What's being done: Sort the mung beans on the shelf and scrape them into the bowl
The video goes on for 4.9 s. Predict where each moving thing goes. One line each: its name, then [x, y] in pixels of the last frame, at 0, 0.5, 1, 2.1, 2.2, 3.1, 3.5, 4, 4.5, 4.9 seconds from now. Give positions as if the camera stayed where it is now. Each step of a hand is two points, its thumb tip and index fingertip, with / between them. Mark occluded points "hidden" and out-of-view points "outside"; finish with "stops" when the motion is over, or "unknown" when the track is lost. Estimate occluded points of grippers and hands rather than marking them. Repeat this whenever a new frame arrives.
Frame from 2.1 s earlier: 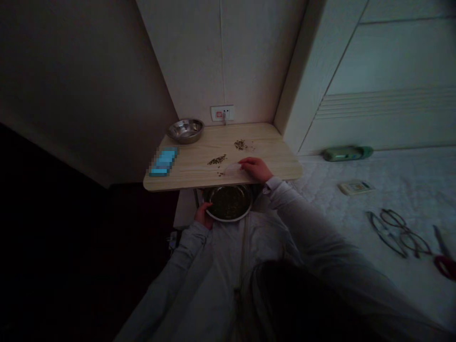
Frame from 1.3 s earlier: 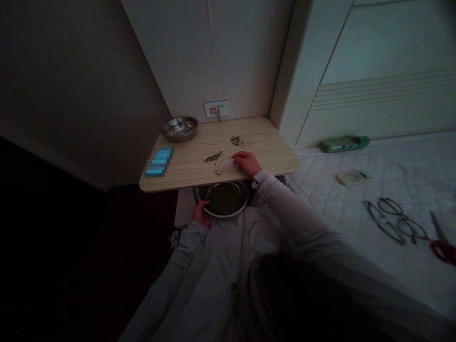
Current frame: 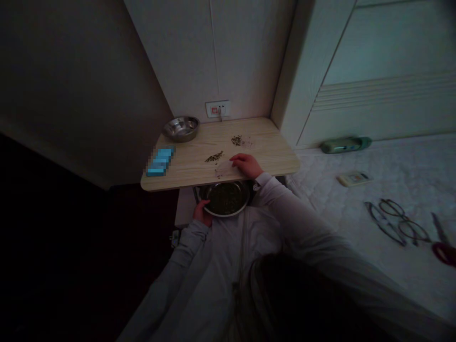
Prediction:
clear plastic scraper: [224, 168] [226, 169] [221, 170] [227, 165] [225, 166] [226, 168] [228, 168] [230, 168] [228, 160] [228, 158]
right hand: [235, 163]/[229, 162] [236, 164]/[230, 163] [230, 165]/[225, 164] [237, 161]/[232, 159] [236, 162]/[231, 160] [236, 162]/[231, 162] [237, 161]/[233, 161] [237, 161]/[233, 162] [237, 158]/[233, 156] [236, 159]/[233, 153]

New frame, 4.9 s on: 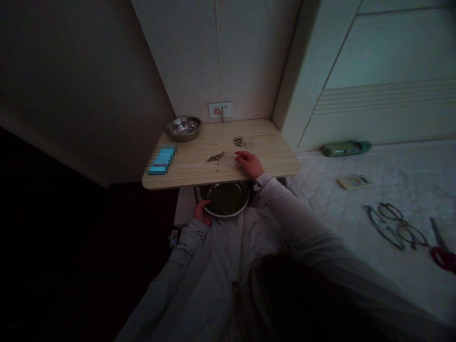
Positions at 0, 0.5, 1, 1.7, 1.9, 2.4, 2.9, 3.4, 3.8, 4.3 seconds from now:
steel bowl of mung beans: [227, 199] [220, 202] [221, 204] [220, 204] [219, 204] [218, 203] [221, 205] [222, 203] stops
clear plastic scraper: [229, 159] [226, 161] [226, 163] [238, 162] [245, 156] [251, 145] [226, 162] stops
left hand: [211, 202]/[213, 193] [207, 207]/[207, 200] [206, 208]/[206, 202] [205, 209]/[206, 202] [205, 209]/[205, 203] [204, 208]/[204, 203] [207, 208]/[207, 205] [208, 207]/[209, 202] [206, 206]/[208, 201] [207, 208]/[208, 198]
right hand: [238, 160]/[234, 154] [235, 160]/[231, 156] [235, 162]/[232, 158] [249, 163]/[245, 158] [256, 157]/[253, 152] [261, 146]/[258, 141] [235, 160]/[232, 156] [234, 161]/[231, 158] [236, 160]/[233, 155] [238, 157]/[235, 153]

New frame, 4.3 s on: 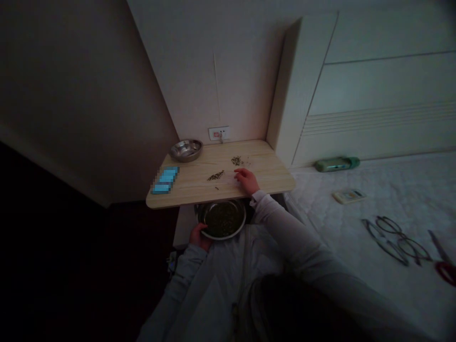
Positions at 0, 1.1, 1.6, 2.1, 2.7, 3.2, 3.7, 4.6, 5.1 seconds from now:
clear plastic scraper: [228, 179] [227, 181] [227, 182] [227, 183] [226, 186] [224, 187] [224, 189] [225, 189] [228, 180]
right hand: [237, 176]/[234, 172] [235, 179]/[232, 176] [236, 179]/[233, 176] [236, 179]/[232, 177] [236, 180]/[232, 178] [234, 182]/[230, 180] [233, 183]/[229, 182] [234, 183]/[230, 183] [237, 176]/[234, 174]

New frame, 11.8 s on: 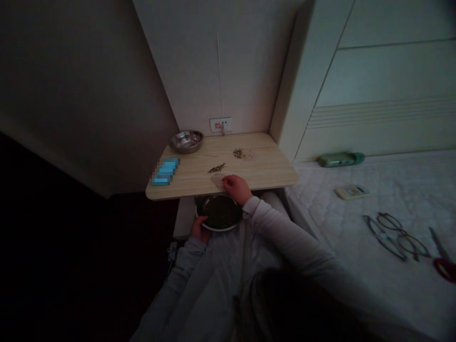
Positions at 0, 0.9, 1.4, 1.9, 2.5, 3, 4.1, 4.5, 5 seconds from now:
clear plastic scraper: [218, 180] [248, 160] [234, 159] [224, 161] [221, 168] [220, 174] [226, 170] [224, 170] [222, 173]
right hand: [225, 183]/[220, 182] [255, 162]/[254, 159] [242, 158]/[240, 154] [231, 161]/[228, 160] [230, 173]/[226, 171] [228, 181]/[225, 179] [235, 168]/[232, 169] [233, 168]/[229, 165] [231, 170]/[226, 167]

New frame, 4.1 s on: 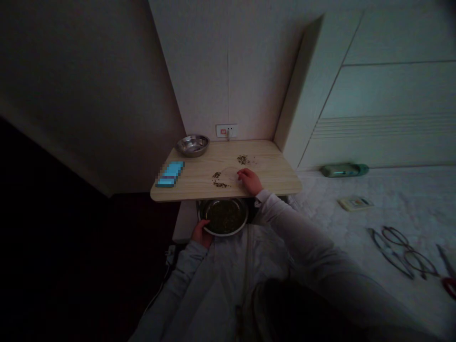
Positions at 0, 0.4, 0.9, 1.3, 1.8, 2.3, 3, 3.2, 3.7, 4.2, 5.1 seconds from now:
steel bowl of mung beans: [224, 216] [229, 214] [227, 215] [227, 215] [226, 214] [225, 214] [235, 216] [232, 215] stops
clear plastic scraper: [230, 175] [228, 175] [227, 178] [225, 179] [224, 181] [224, 181] [243, 181] [237, 180] [236, 184] [231, 182] [231, 184]
right hand: [240, 174]/[236, 175] [238, 173]/[233, 170] [236, 175]/[231, 172] [235, 177]/[229, 174] [234, 178]/[228, 176] [235, 179]/[228, 176] [253, 180]/[247, 178] [247, 178]/[242, 178] [244, 179]/[240, 181] [240, 177]/[236, 179] [239, 178]/[236, 180]

